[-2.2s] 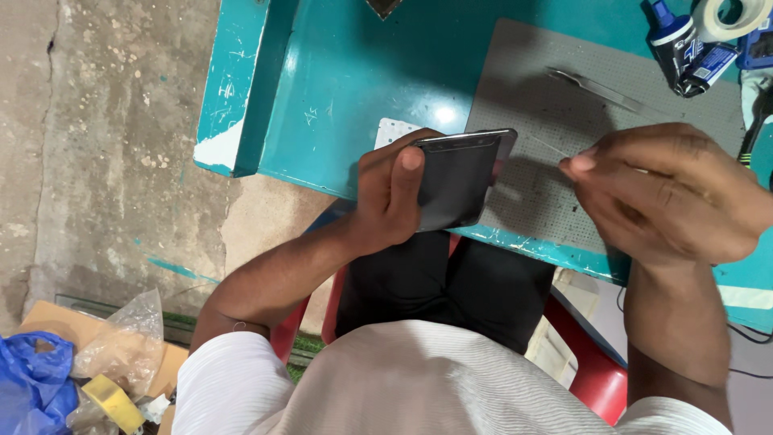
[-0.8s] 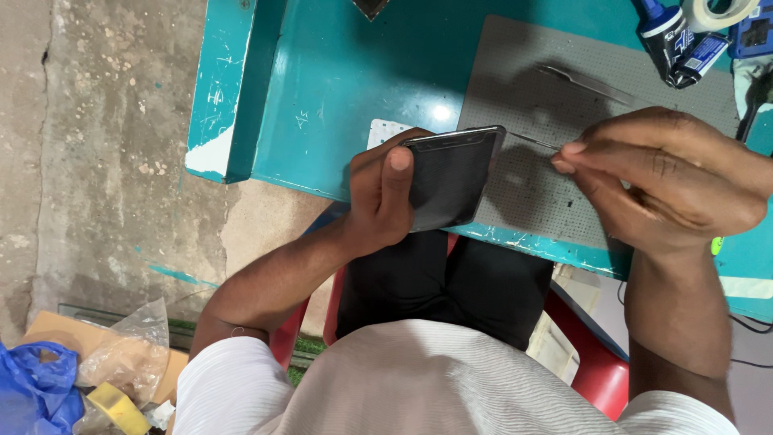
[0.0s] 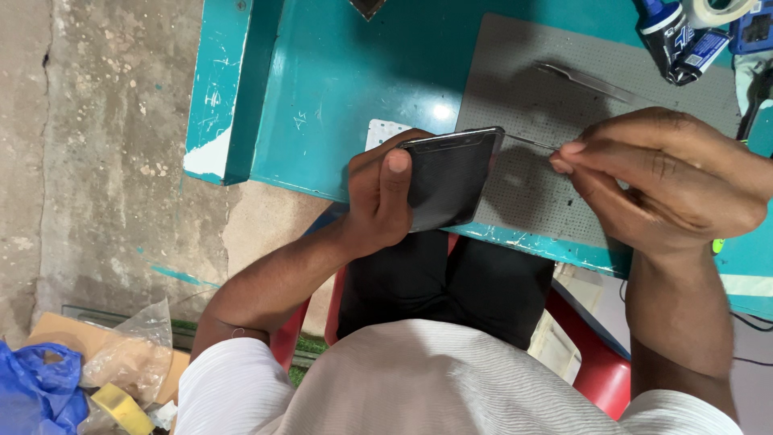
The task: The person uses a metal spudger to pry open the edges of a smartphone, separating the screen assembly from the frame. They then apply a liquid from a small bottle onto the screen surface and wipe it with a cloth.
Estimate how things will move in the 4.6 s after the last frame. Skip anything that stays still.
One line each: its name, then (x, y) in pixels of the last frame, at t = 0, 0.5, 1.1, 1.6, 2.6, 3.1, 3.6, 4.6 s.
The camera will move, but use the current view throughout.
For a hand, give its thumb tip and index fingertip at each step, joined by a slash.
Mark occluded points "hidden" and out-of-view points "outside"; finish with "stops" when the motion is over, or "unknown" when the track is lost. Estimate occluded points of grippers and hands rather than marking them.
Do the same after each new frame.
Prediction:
black smartphone: (443, 179) (443, 180) (441, 181) (462, 199) (447, 184) (450, 196) (449, 193) (441, 195)
thin slotted metal blade: (531, 143) (531, 143) (529, 146) (547, 165) (518, 155) (531, 162) (529, 156) (523, 155)
left hand: (401, 154)/(447, 156) (399, 155)/(445, 155) (399, 158)/(443, 158) (426, 200)/(462, 176) (407, 129)/(400, 174) (429, 135)/(403, 178) (424, 120)/(394, 169) (418, 107)/(430, 170)
right hand: (552, 150)/(576, 149) (553, 149)/(577, 146) (551, 150)/(574, 148) (589, 159)/(587, 147) (536, 156)/(541, 154) (552, 147)/(552, 151) (544, 139)/(553, 143) (546, 150)/(552, 142)

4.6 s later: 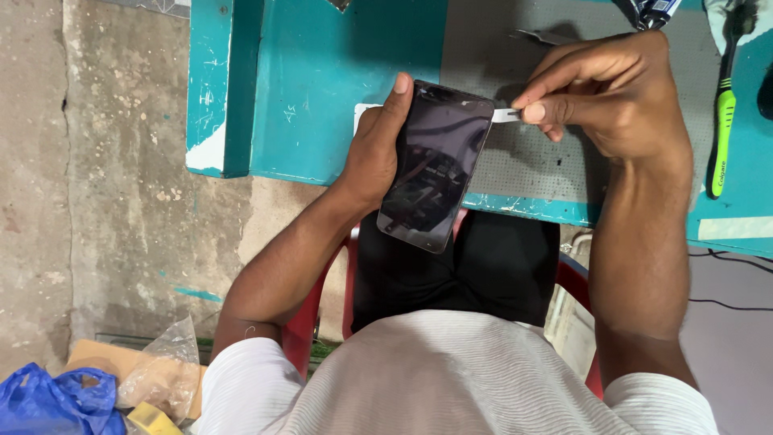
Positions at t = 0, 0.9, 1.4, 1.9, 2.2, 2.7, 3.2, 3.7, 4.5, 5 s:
black smartphone: (435, 167) (437, 165) (427, 154) (415, 145) (419, 147) (423, 148) (424, 147) (430, 153) (452, 78) (467, 91)
thin slotted metal blade: (508, 115) (507, 114) (491, 86) (475, 70) (483, 77) (488, 79) (489, 81) (493, 90) (536, 36) (564, 24)
metal tweezers: (541, 37) (541, 37) (558, 55) (574, 84) (516, 106) (515, 106) (516, 106) (524, 110) (585, 37) (595, 47)
left hand: (399, 81)/(422, 146) (404, 92)/(425, 149) (373, 79)/(431, 97) (348, 88)/(406, 113) (356, 96)/(399, 138) (358, 103)/(399, 138) (364, 103)/(393, 146) (385, 119)/(388, 164) outside/(467, 34) outside/(476, 52)
right hand: (530, 106)/(534, 97) (524, 108)/(520, 99) (557, 71)/(568, 37) (557, 94)/(572, 72) (521, 109)/(530, 101) (530, 104)/(536, 103) (532, 103)/(538, 102) (535, 105)/(535, 105) (577, 45)/(588, 34) (571, 59)/(590, 32)

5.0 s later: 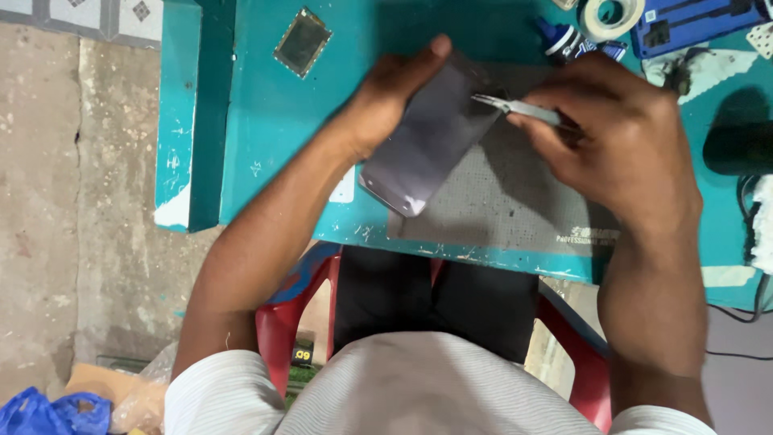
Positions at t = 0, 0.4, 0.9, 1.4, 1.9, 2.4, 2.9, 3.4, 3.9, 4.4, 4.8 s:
black smartphone: (431, 133) (450, 99) (441, 69) (453, 77) (454, 89) (454, 83) (450, 74) (447, 72) (441, 86) (440, 67) (455, 89)
thin slotted metal blade: (515, 79) (538, 70) (518, 32) (531, 75) (530, 86) (537, 81) (533, 69) (532, 82) (527, 95) (521, 57) (532, 68)
metal tweezers: (537, 114) (560, 95) (523, 128) (554, 147) (558, 146) (561, 144) (557, 148) (570, 140) (566, 142) (512, 94) (557, 52)
left hand: (440, 38)/(443, 89) outside/(473, 33) outside (426, 1)/(456, 54) (422, 16)/(426, 85) (417, 27)/(397, 86) (425, 47)/(430, 57) (432, 67)/(442, 52) (427, 46)/(429, 57) (406, 4)/(402, 62) (439, 37)/(422, 87)
right hand: (520, 118)/(535, 94) (545, 110)/(569, 85) (520, 128)/(537, 116) (546, 120)/(549, 126) (551, 119)/(550, 128) (554, 118)/(554, 128) (546, 118)/(553, 130) (553, 116)/(558, 126) (549, 122)/(551, 136) (522, 110)/(554, 59) (538, 91)/(555, 59)

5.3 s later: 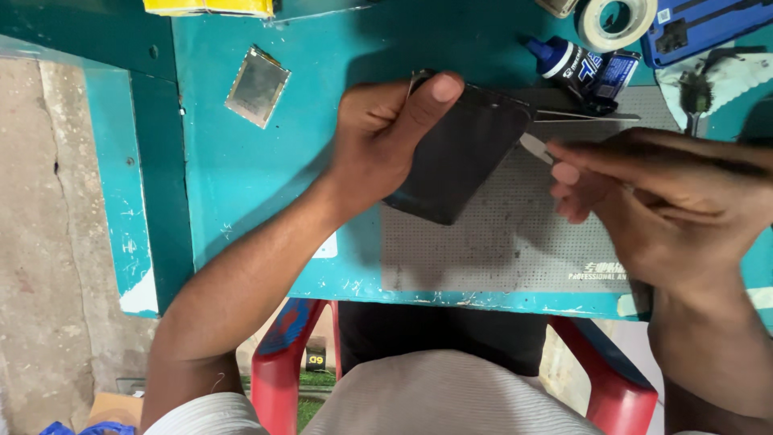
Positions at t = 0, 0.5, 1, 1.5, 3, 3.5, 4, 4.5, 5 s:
black smartphone: (457, 149) (461, 167) (454, 170) (451, 170) (434, 200) (434, 200) (439, 196) (444, 169) (444, 179)
thin slotted metal blade: (537, 149) (536, 165) (533, 160) (531, 157) (514, 172) (511, 176) (515, 173) (529, 148) (532, 156)
left hand: (444, 90)/(407, 144) (468, 102)/(421, 158) (445, 79)/(405, 146) (444, 62)/(454, 135) (488, 111)/(497, 139) (492, 113)/(493, 150) (494, 105)/(487, 151) (466, 67)/(464, 133) (469, 74)/(485, 123)
right hand: (595, 149)/(568, 137) (584, 160)/(564, 153) (561, 154)/(558, 139) (557, 160)/(551, 137) (558, 138)/(541, 148) (553, 140)/(539, 153) (540, 149)/(542, 160) (540, 150)/(544, 133) (550, 153)/(548, 138)

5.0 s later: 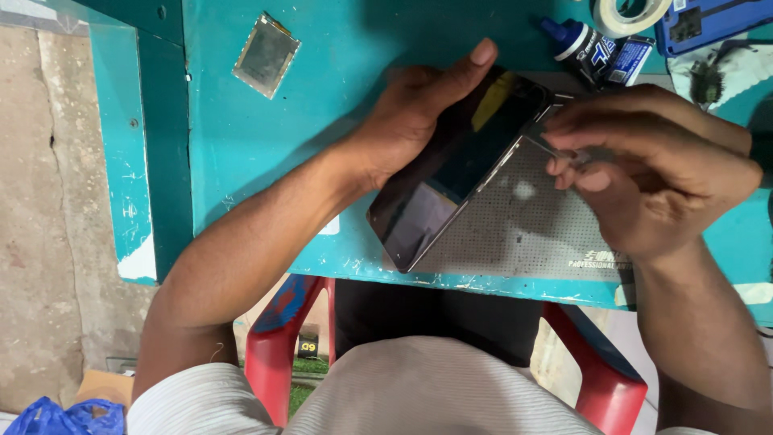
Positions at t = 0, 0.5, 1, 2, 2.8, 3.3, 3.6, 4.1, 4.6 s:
black smartphone: (457, 167) (457, 167) (466, 136) (532, 136) (539, 143) (548, 143) (551, 144) (551, 149) (556, 144)
thin slotted metal blade: (551, 143) (552, 150) (535, 147) (475, 220) (475, 220) (475, 220) (475, 220) (475, 220) (480, 209)
left hand: (489, 56)/(500, 112) (478, 60)/(505, 101) (438, 62)/(428, 104) (511, 202)/(529, 82) (528, 192)/(548, 76) (530, 216)/(564, 93) (533, 218)/(559, 88) (542, 212)/(560, 86) (544, 205)/(571, 81)
right hand: (569, 140)/(568, 124) (597, 163)/(571, 125) (534, 169)/(560, 152) (517, 188)/(551, 162) (515, 200)/(559, 102) (540, 186)/(577, 102) (544, 185)/(582, 106) (538, 189)/(597, 89) (542, 188)/(609, 109)

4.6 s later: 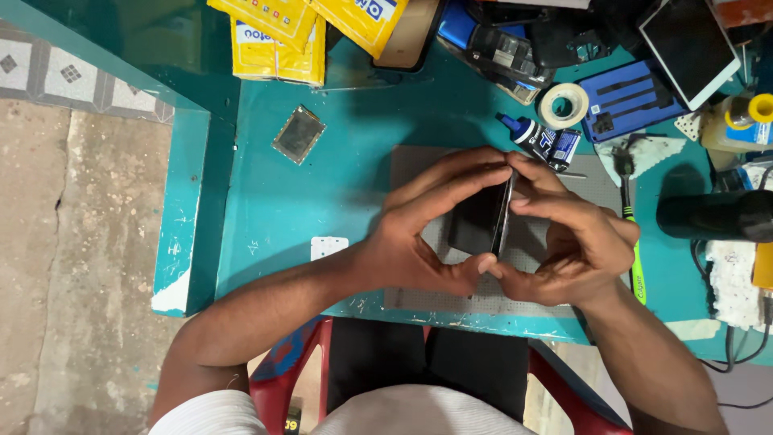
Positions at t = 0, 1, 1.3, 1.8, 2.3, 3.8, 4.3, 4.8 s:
black smartphone: (493, 214) (465, 153) (464, 162) (455, 167) (451, 170) (428, 131) (464, 183) (451, 168)
thin slotted metal blade: (444, 266) (448, 262) (450, 263) (444, 248) (437, 241) (417, 226) (436, 260) (470, 239)
left hand: (489, 257)/(497, 174) (474, 193)/(441, 118) (471, 189)/(441, 107) (466, 193)/(442, 115) (463, 195)/(441, 109) (448, 164)/(414, 77) (477, 213)/(453, 129) (460, 202)/(430, 123)
right hand: (487, 247)/(522, 193) (487, 266)/(461, 247) (481, 260)/(466, 245) (482, 256)/(477, 242) (478, 256)/(467, 245) (438, 237)/(443, 227) (462, 268)/(465, 255) (487, 254)/(487, 249)

